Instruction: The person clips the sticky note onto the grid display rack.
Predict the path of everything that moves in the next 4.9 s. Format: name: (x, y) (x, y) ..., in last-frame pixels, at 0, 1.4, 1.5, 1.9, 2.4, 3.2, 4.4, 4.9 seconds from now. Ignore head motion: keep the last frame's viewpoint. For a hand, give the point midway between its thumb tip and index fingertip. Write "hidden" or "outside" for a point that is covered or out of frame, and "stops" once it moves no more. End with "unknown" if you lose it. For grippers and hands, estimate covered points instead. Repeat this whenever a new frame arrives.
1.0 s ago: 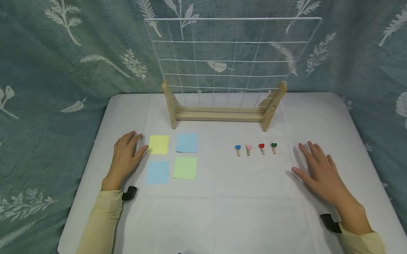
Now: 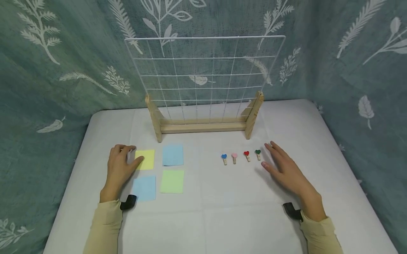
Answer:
yellow sticky note: (144, 159) (142, 167) (142, 166) (142, 168) (142, 164) (149, 144) (169, 132) (169, 132)
left hand: (145, 151) (145, 155) (147, 157) (143, 159) (142, 154) (147, 139) (165, 129) (166, 128)
right hand: (266, 153) (265, 155) (265, 156) (264, 155) (262, 151) (260, 150) (260, 151) (256, 149)

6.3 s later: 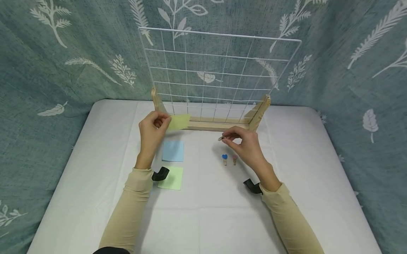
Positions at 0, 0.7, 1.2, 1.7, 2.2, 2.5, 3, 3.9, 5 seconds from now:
yellow sticky note: (179, 122) (179, 118) (180, 115) (180, 113) stops
green heart clothespin: (222, 138) (207, 131) (202, 123) (193, 111) (190, 109) (188, 107) (187, 106) (184, 106) (181, 106)
left hand: (175, 118) (177, 113) (176, 110) stops
right hand: (227, 137) (212, 130) (206, 122) (198, 111) (194, 108) (192, 107) (191, 106) (189, 105) (187, 105)

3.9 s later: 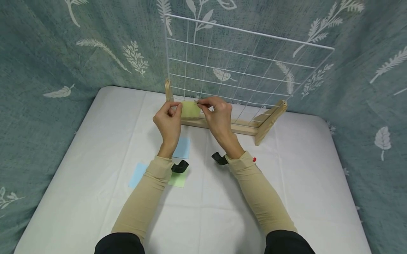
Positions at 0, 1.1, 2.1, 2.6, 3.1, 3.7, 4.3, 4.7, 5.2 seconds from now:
left hand: (186, 104) (186, 104) (186, 104) (186, 104) (184, 104) (184, 104) (185, 105) (188, 113) (180, 121)
right hand: (203, 103) (201, 102) (200, 103) (199, 102) (200, 101) (199, 103) (213, 121) (223, 129) (233, 135)

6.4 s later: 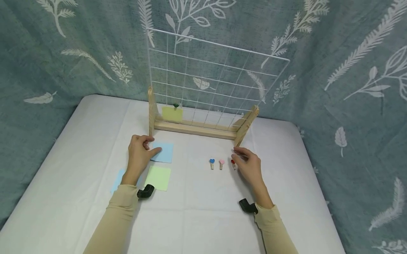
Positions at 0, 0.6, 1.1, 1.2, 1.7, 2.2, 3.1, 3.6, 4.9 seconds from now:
blue sticky note: (162, 152) (162, 152) (162, 152) (163, 151) (162, 151) (163, 151) (165, 150) (171, 149) (183, 139)
red heart clothespin: (233, 164) (233, 164) (233, 163) (234, 163) (236, 166) (234, 162) (237, 159) (232, 154) (219, 138)
left hand: (163, 144) (164, 146) (163, 145) (163, 145) (162, 144) (162, 143) (164, 141) (169, 140) (183, 131)
right hand: (238, 150) (238, 155) (238, 157) (238, 158) (237, 158) (236, 160) (238, 157) (234, 153) (226, 138)

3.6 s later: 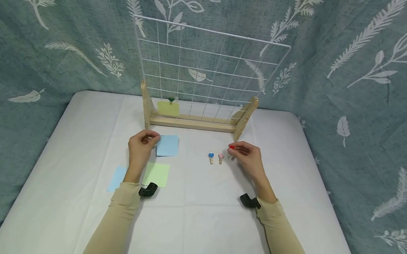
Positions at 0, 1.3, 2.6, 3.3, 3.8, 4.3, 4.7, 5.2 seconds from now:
blue sticky note: (167, 145) (180, 135) (190, 126) (193, 121) (193, 117) stops
red heart clothespin: (231, 149) (217, 133) (214, 121) (211, 116) (209, 112) (206, 110) (204, 109) (202, 107)
left hand: (165, 136) (179, 127) (189, 118) (190, 113) (191, 109) stops
right hand: (233, 148) (224, 133) (220, 122) (218, 117) (216, 114) (211, 111) (209, 109) (208, 107)

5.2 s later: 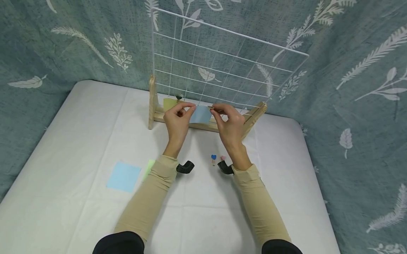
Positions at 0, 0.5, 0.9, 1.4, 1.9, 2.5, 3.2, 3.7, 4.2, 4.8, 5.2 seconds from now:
red heart clothespin: (211, 108) (209, 107) (207, 107) (205, 106) stops
left hand: (199, 107) (199, 106) (198, 106) (197, 105) (200, 106) (199, 107) (198, 107) (195, 106) (199, 108) (203, 121) (198, 125)
right hand: (216, 108) (214, 107) (212, 107) (211, 106) (209, 107) (208, 106) (209, 104) (215, 108) (220, 117) (226, 124) (228, 130)

